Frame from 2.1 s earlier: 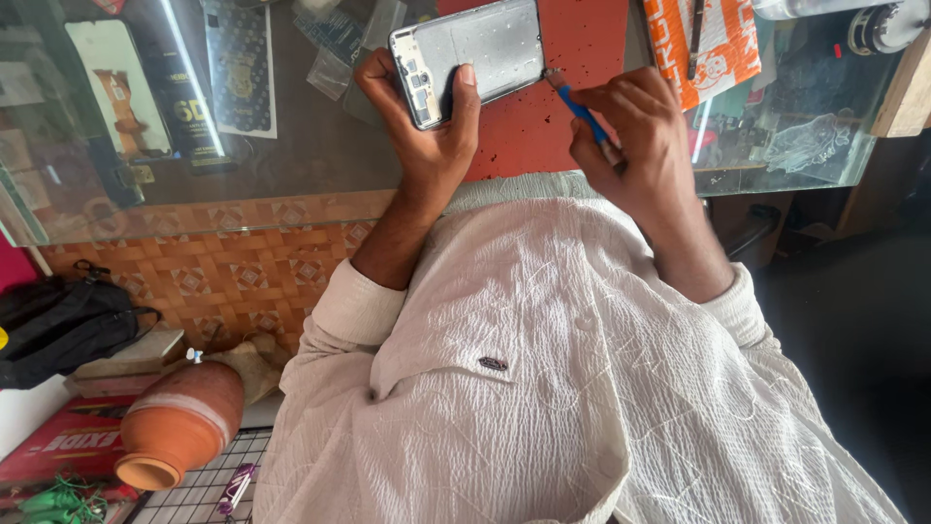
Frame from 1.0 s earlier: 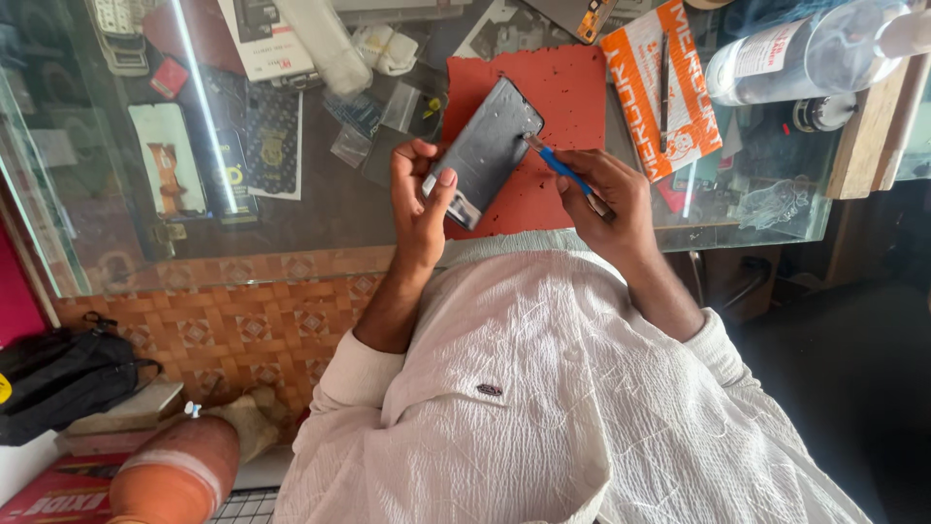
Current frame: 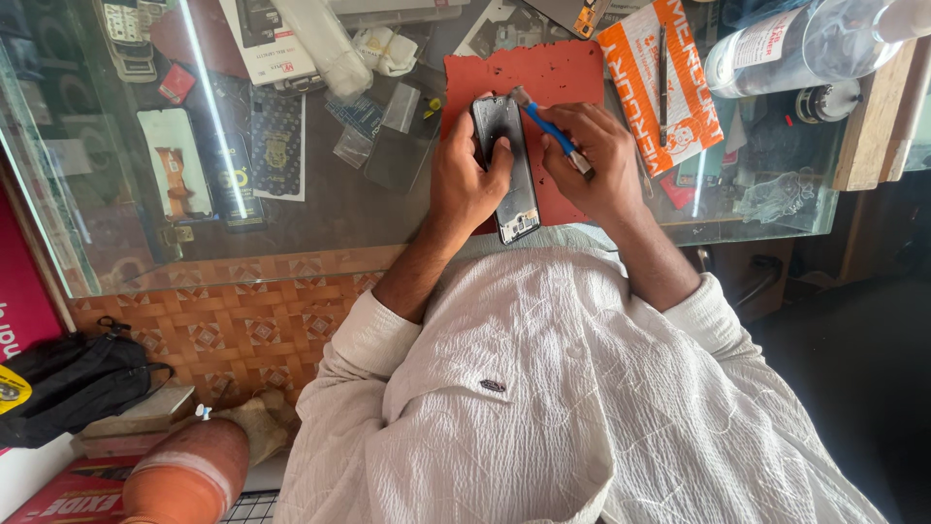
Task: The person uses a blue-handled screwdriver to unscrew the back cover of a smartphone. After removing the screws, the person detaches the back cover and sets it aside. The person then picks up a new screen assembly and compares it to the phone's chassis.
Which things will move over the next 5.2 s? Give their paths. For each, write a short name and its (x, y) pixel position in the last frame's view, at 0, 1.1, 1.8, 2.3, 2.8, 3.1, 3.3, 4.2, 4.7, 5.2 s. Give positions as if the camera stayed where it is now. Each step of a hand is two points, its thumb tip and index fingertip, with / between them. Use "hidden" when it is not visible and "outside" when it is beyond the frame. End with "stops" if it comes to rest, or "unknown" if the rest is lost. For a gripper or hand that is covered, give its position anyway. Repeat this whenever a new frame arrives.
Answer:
smartphone chassis without screen: (506, 167) (483, 134) (479, 128) (476, 127) (475, 127) (480, 127) (475, 128) (468, 143) (485, 171) (507, 175)
blue-handled double-ended brush: (553, 132) (572, 234) (550, 255) (569, 213) (563, 222) (580, 231) (606, 179) (583, 183) (581, 219) (582, 195)
left hand: (503, 142)/(489, 98) (473, 114)/(447, 68) (469, 112)/(436, 68) (464, 106)/(435, 64) (462, 110)/(435, 66) (466, 107)/(436, 62) (456, 112)/(422, 69) (451, 133)/(409, 81) (477, 191)/(424, 143) (505, 193)/(467, 163)
right hand: (550, 141)/(546, 112) (570, 243)/(563, 219) (552, 256)/(542, 229) (564, 225)/(559, 197) (558, 232)/(551, 207) (578, 227)/(570, 205) (598, 190)/(591, 169) (578, 180)/(567, 185) (544, 221)/(550, 220) (562, 187)/(564, 193)

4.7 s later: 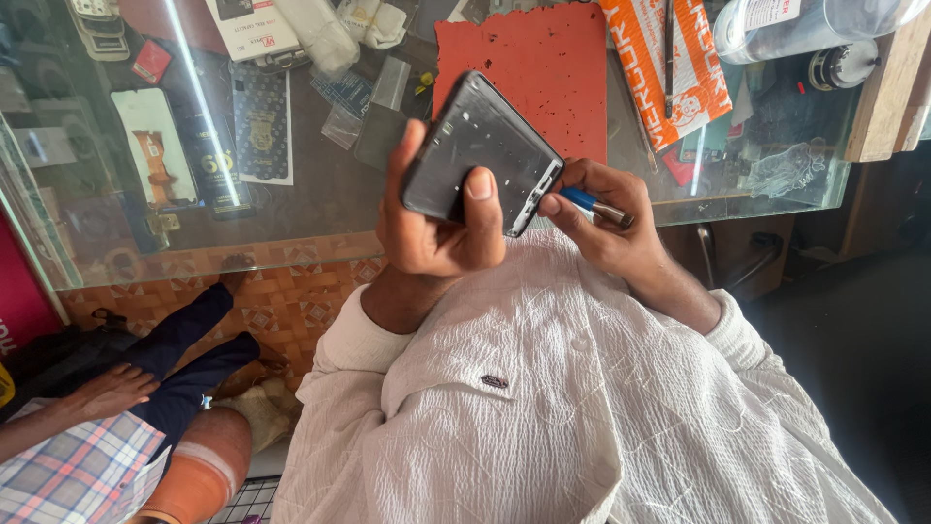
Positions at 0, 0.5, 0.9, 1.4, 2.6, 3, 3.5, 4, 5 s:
smartphone chassis without screen: (482, 154) (505, 157) (473, 121) (465, 139) (462, 135) (463, 133) (450, 122) stops
blue-handled double-ended brush: (585, 201) (585, 176) (576, 159) (550, 184) (558, 163) (554, 168) (584, 106) (562, 76) (562, 76)
dark metal tweezers: (669, 57) (669, 57) (669, 57) (669, 57) (669, 57) (669, 57) (669, 57) (628, 65) (554, 80)
left hand: (473, 175)/(414, 124) (504, 176)/(463, 145) (477, 131)/(436, 128) (477, 144)/(427, 146) (469, 141)/(422, 140) (470, 141)/(423, 139) (452, 129)/(413, 125) (464, 130)/(413, 111) (460, 132)/(410, 127)
right hand: (546, 204)/(552, 203) (564, 168)/(566, 174) (585, 157)/(573, 148) (562, 177)/(546, 178) (564, 172)/(556, 156) (558, 184)/(552, 169) (588, 156)/(599, 119) (663, 58)/(660, 46) (556, 112)/(550, 85)

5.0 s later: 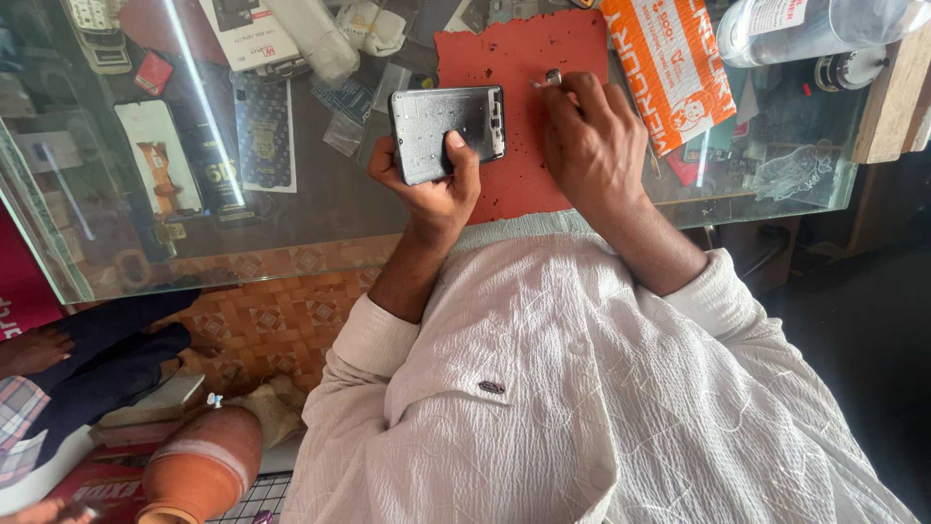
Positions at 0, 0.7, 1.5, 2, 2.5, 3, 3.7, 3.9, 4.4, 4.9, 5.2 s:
blue-handled double-ended brush: (557, 87) (557, 87) (557, 87) (557, 87) (557, 87) (567, 113) (556, 109) (561, 112) (558, 133) (552, 122) (550, 127)
dark metal tweezers: (548, 84) (521, 96) (520, 96) (520, 112) (578, 91) (644, 68) stops
left hand: (457, 138)/(406, 135) (459, 135)/(403, 129) (460, 136)/(405, 131) (462, 135)/(409, 129) (458, 129)/(401, 122) (464, 140)/(385, 101) (467, 135)/(393, 93) stops
right hand: (552, 115)/(545, 89) (528, 118)/(520, 94) (526, 118)/(522, 96) (529, 130)/(516, 112) (591, 117)/(583, 104) (566, 123)/(567, 95) (554, 131)/(542, 94) (557, 133)/(544, 102) (552, 148)/(540, 125) (558, 143)/(547, 121) (553, 143)/(539, 116)

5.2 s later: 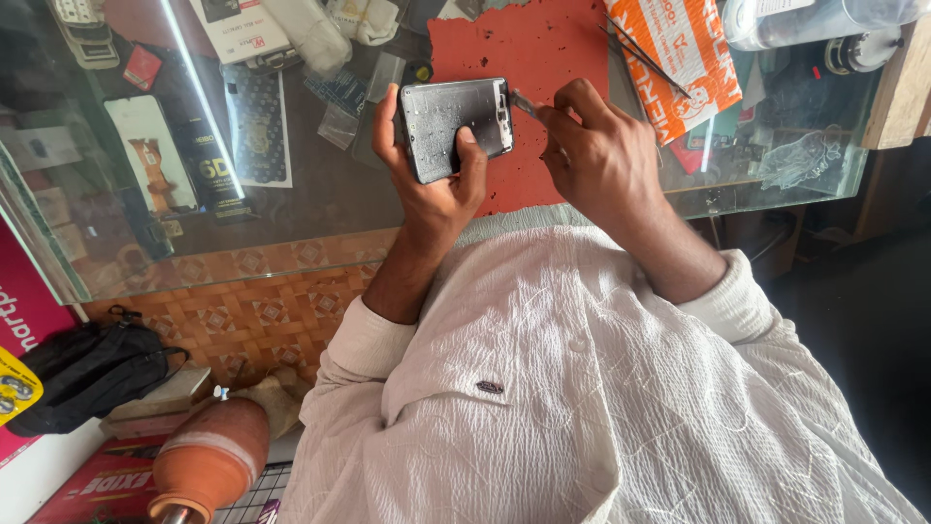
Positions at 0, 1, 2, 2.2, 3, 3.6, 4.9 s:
blue-handled double-ended brush: (550, 121) (547, 117) (557, 156) (556, 167) (554, 164) (544, 145) (544, 161)
right hand: (553, 137)/(538, 109) (551, 146)/(539, 116) (564, 177)/(550, 155) (562, 179)/(547, 159) (552, 182)/(537, 154) (558, 162)/(541, 134) (558, 170)/(542, 147)

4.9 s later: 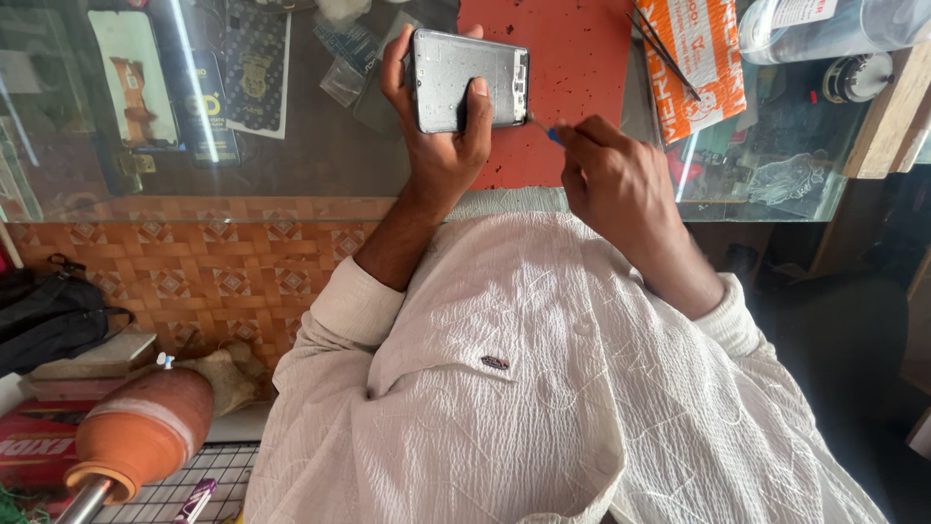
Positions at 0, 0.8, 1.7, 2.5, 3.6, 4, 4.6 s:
smartphone chassis without screen: (470, 82) (467, 79) (469, 81) (474, 70) (467, 83) (474, 77) (495, 102)
blue-handled double-ended brush: (561, 138) (566, 80) (588, 95) (617, 99) (581, 115) (582, 160) (665, 33)
left hand: (479, 85)/(408, 33) (475, 79)/(401, 25) (478, 77)/(407, 18) (488, 65)/(398, 14) (477, 79)/(415, 19) (484, 76)/(425, 15) (490, 72)/(476, 37)
right hand: (573, 151)/(560, 125) (574, 95)/(564, 62) (583, 116)/(572, 81) (595, 123)/(583, 83) (573, 126)/(560, 98) (580, 172)/(562, 152) (674, 64)/(685, 30)

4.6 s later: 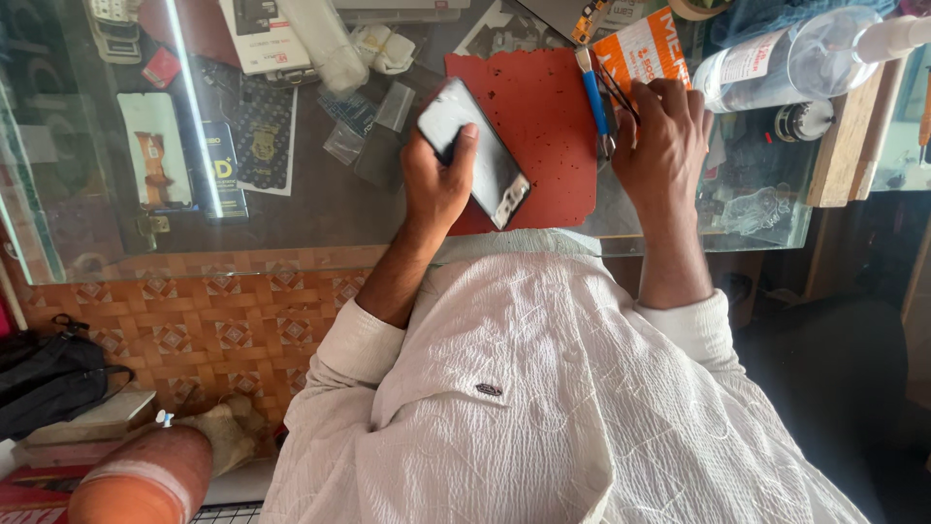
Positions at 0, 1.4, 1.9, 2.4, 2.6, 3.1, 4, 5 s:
dark metal tweezers: (618, 92) (551, 134) (550, 134) (551, 134) (551, 135) (549, 134) (567, 119) (568, 143)
left hand: (468, 128)/(455, 99) (484, 150)/(469, 119) (483, 149)/(470, 120) (487, 149)/(471, 117) (485, 149)/(474, 122) (488, 148)/(469, 109) (499, 170)/(452, 98) (490, 171)/(434, 77)
right hand: (630, 116)/(635, 87) (569, 156)/(553, 129) (569, 157)/(553, 127) (567, 158)/(554, 125) (566, 161)/(555, 127) (565, 160)/(553, 129) (583, 159)/(577, 119) (597, 146)/(601, 118)

